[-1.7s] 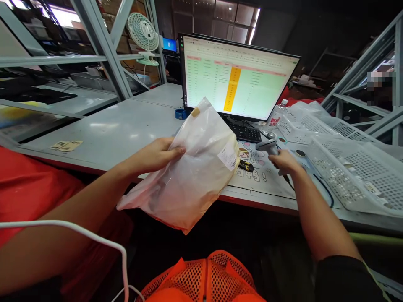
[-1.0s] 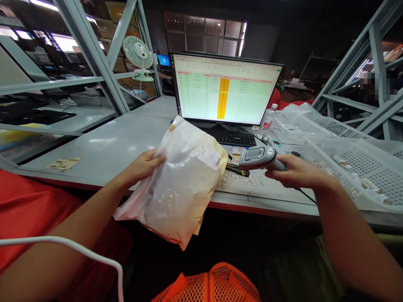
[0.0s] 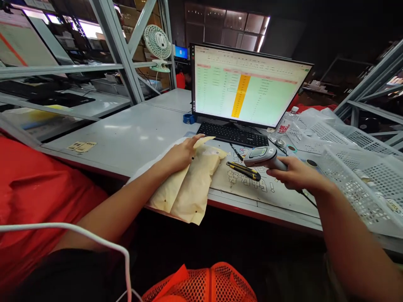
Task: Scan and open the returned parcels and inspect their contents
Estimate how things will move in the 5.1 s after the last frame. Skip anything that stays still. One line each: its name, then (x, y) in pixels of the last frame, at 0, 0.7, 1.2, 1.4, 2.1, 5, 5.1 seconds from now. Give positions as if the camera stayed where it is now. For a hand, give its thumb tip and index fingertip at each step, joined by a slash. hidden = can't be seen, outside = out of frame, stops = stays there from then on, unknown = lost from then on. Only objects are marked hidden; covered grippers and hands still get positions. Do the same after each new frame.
bundle of white plastic bag and yellow envelopes: (186, 180) (176, 185) (176, 185) (175, 183) (172, 187) hidden hidden
gray barcode scanner: (266, 159) (243, 146) (238, 146) (259, 151) (277, 165) stops
left hand: (192, 153)/(202, 136) (215, 167)/(212, 154) (215, 169)/(213, 154) (215, 161)/(211, 147) (175, 152)/(164, 153) unknown
right hand: (266, 174)/(269, 173) (243, 161)/(249, 158) (240, 156)/(243, 156) (257, 158)/(261, 158) (248, 145)/(248, 139) unknown

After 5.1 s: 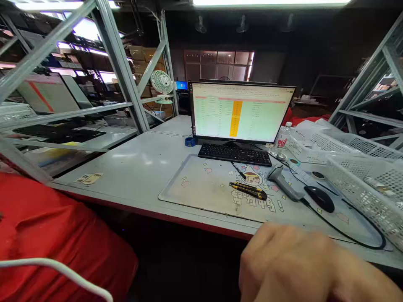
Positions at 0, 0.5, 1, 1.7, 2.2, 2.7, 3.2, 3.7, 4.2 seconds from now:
light gray mailer with red print: hidden hidden (178, 184) (186, 192) (186, 196) (197, 192) (199, 199) (203, 180) (194, 185)

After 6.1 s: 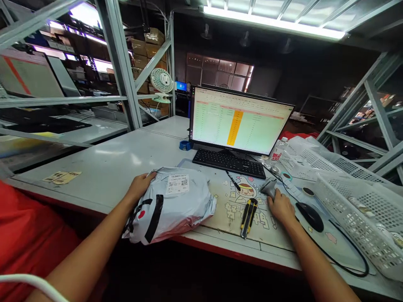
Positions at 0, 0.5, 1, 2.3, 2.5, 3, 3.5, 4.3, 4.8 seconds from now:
gray barcode scanner: (271, 190) hidden hidden (270, 200) stops
yellow and black utility knife: (249, 216) (249, 216) (249, 216) (191, 187) (237, 198) (253, 199) (258, 208) stops
light gray mailer with red print: (171, 204) (171, 206) (173, 203) (188, 210) (189, 207) (193, 214) (187, 216) stops
left hand: (158, 173)/(156, 180) (157, 175)/(155, 181) (158, 173)/(156, 180) (180, 245)/(197, 241) (185, 248)/(197, 245) (197, 197)/(196, 197) (195, 202)/(194, 198) (191, 200)/(193, 195) (197, 199)/(194, 204)
right hand: (268, 196)/(277, 189) (248, 173)/(251, 168) (240, 174)/(242, 168) (197, 189)/(184, 184) (241, 199)/(229, 193) (258, 201)/(255, 192) (197, 191)/(191, 182) (199, 188)/(196, 179) (197, 190)/(196, 176)

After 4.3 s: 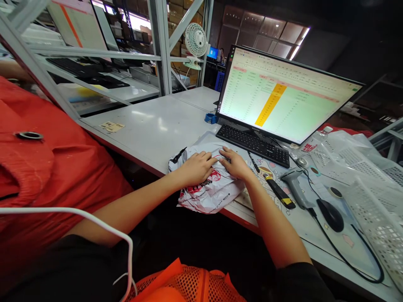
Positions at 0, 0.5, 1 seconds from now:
left hand: (212, 168)/(214, 164) (219, 168)/(214, 172) (224, 183)/(213, 191)
right hand: (219, 160)/(218, 151) (218, 161)/(218, 148) (220, 147)/(216, 146)

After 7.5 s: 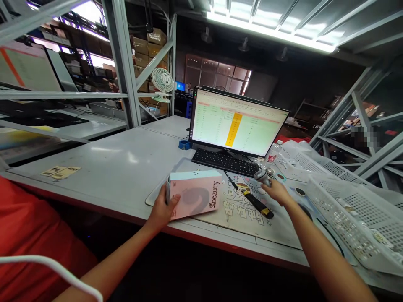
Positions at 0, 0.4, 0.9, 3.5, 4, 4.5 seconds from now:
gray barcode scanner: (264, 177) (269, 183) (274, 194) stops
right hand: (263, 184)/(265, 185) (265, 185)/(272, 188) (233, 173)/(237, 171) (250, 293)/(237, 292) (282, 252)/(259, 238) unknown

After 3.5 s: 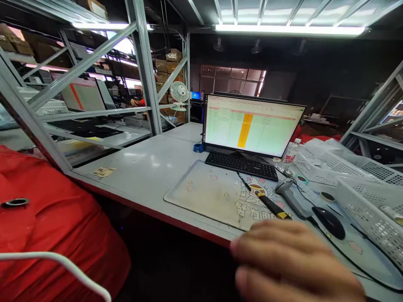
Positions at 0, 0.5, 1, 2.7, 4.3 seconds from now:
gray barcode scanner: (292, 198) (292, 198) (292, 198) (280, 186) (282, 191)
dark gray mailer with white label: hidden hidden (201, 185) (215, 209) (206, 179)
right hand: (240, 274)/(225, 269) (276, 241)/(249, 222) unknown

